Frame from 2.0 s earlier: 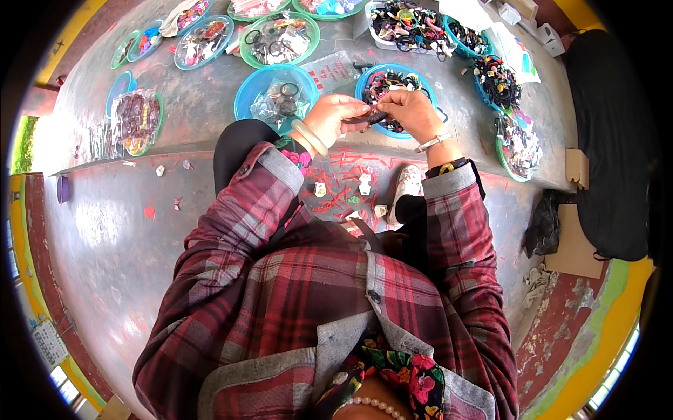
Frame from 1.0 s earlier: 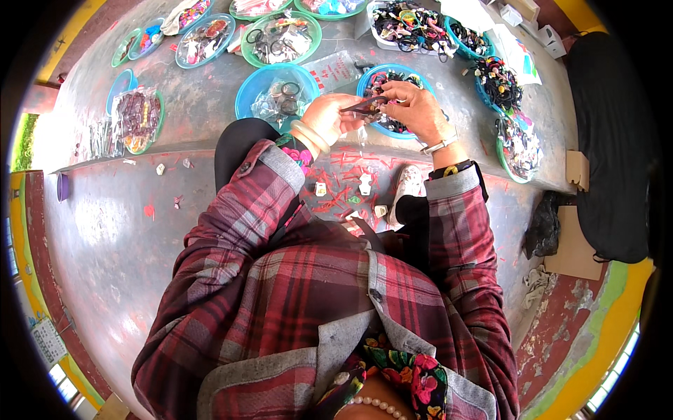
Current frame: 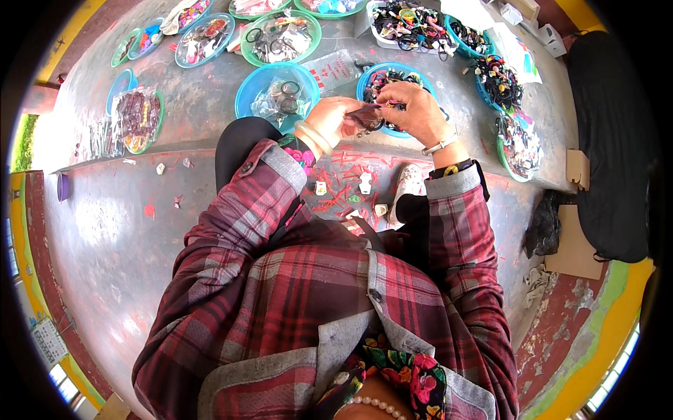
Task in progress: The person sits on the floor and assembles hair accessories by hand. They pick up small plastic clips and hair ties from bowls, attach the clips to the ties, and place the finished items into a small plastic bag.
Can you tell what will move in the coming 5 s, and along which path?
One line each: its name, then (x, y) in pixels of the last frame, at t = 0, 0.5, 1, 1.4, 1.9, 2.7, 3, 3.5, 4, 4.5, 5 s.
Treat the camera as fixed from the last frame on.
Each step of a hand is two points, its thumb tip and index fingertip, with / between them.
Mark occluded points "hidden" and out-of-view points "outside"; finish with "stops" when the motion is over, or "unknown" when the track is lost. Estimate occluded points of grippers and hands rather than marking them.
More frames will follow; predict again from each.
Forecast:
right hand: (383, 111)/(383, 103) (388, 106)/(390, 102) (390, 108)/(389, 102) (388, 106)/(388, 98) (386, 111)/(385, 105) (386, 109)/(381, 105) (380, 115)/(374, 114) (385, 103)/(381, 97) (377, 116)/(373, 107) (375, 122)/(371, 117) (371, 122)/(365, 114)

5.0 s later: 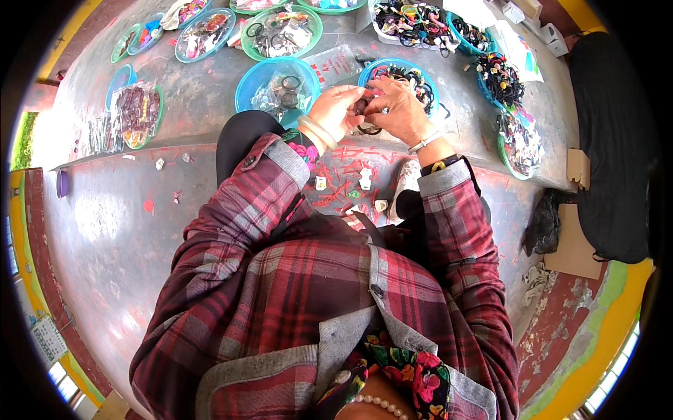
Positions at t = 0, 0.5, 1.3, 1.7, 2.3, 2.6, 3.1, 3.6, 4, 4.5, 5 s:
black hair ties with brown card: (366, 117) (371, 111) (371, 112) (369, 115) (368, 124) (376, 115) (373, 112) (372, 99) stops
left hand: (359, 88)/(366, 91) (366, 87)/(373, 95) (356, 88)/(372, 91) (357, 89)/(373, 91) (363, 93)/(376, 98) (372, 94)/(383, 98) (370, 100)/(377, 102) (363, 89)/(370, 89) (366, 86)/(375, 89) (362, 85)/(372, 91) (358, 81)/(369, 82)
right hand: (372, 116)/(366, 109) (379, 108)/(375, 105) (377, 104)/(371, 90) (378, 111)/(371, 102) (376, 122)/(375, 121) (384, 110)/(381, 109) (382, 103)/(378, 98) (381, 92)/(380, 80) (386, 85)/(380, 85) stops

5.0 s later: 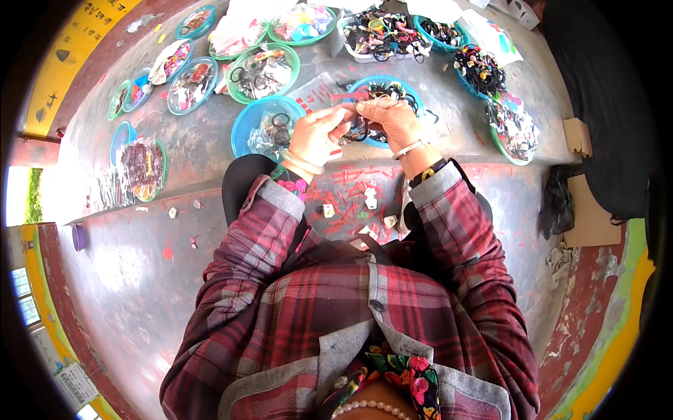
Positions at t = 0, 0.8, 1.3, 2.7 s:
small clear plastic bag: (345, 108) (344, 107) (344, 123) hidden
left hand: (336, 111)/(347, 109) (332, 107)/(344, 105) (341, 113)/(351, 110) (351, 127)/(356, 120)

